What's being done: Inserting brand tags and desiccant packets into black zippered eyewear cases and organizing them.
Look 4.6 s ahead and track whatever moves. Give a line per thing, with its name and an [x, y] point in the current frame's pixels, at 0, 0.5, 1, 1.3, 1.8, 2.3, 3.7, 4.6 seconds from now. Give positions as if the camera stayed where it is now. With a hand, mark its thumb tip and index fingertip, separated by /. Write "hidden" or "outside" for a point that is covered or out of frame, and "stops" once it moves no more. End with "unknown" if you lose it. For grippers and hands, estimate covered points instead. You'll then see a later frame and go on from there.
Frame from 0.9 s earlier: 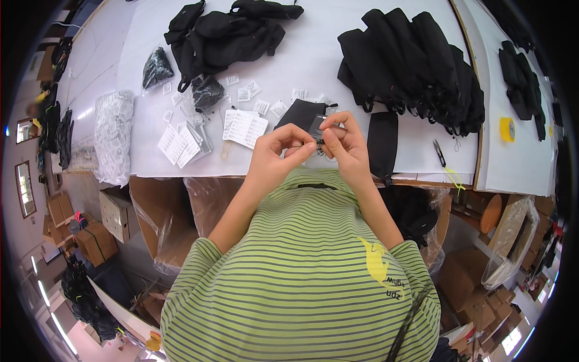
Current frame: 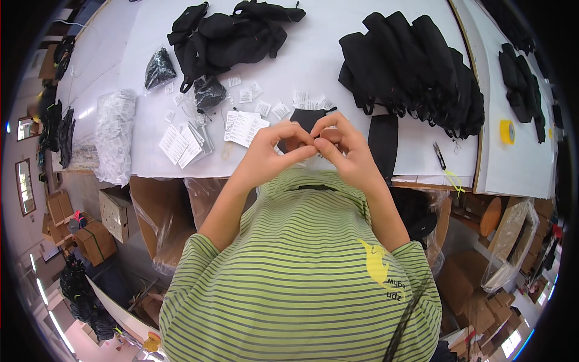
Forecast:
black zippered eyewear case: [306, 125] [299, 179] [292, 195] [296, 213] [294, 233] [308, 234] [304, 209] [292, 212]
black brand tag with string: [340, 160] [357, 188] [363, 215] [362, 236] [365, 248] [379, 239] hidden [384, 198]
left hand: [308, 146]/[310, 143] [305, 179]/[316, 160] [275, 194]/[274, 179] [270, 219]/[266, 207] [267, 243]/[265, 228] [281, 244]/[284, 232] [292, 219]/[296, 213] [268, 230]/[274, 217]
right hand: [315, 144]/[317, 135] [376, 148]/[375, 136] [400, 177]/[401, 165] [425, 233]/[428, 212] [432, 294]/[439, 292] [451, 281]/[454, 274] [325, 214]/[321, 208] [369, 213]/[369, 185]

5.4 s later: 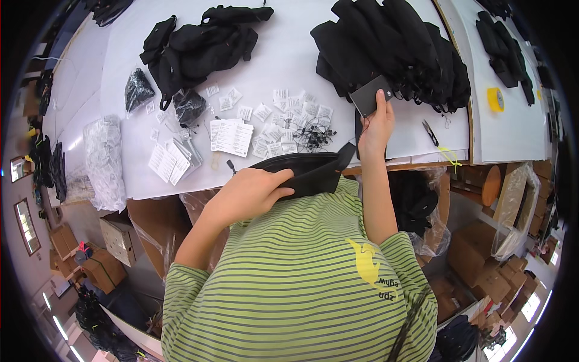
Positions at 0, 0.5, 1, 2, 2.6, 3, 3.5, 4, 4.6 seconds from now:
black zippered eyewear case: [300, 175] [313, 161] [310, 153] [271, 101] [307, 129] [309, 133] [283, 112] [267, 92] [307, 128]
left hand: [291, 192]/[283, 180] [303, 169]/[301, 156] [266, 110]/[258, 107] [276, 107]/[269, 94] [314, 134]/[312, 120] [313, 131]/[313, 118] [279, 103]/[289, 101] [258, 91]/[268, 88] [271, 129]/[271, 109]
right hand: [380, 92]/[374, 101] [314, 153]/[327, 150] [325, 167]/[329, 159] [324, 119]/[319, 123] [340, 90]/[344, 81] [348, 85]/[351, 87] [312, 131]/[316, 131] [306, 147]/[299, 117] [344, 124]/[347, 104]

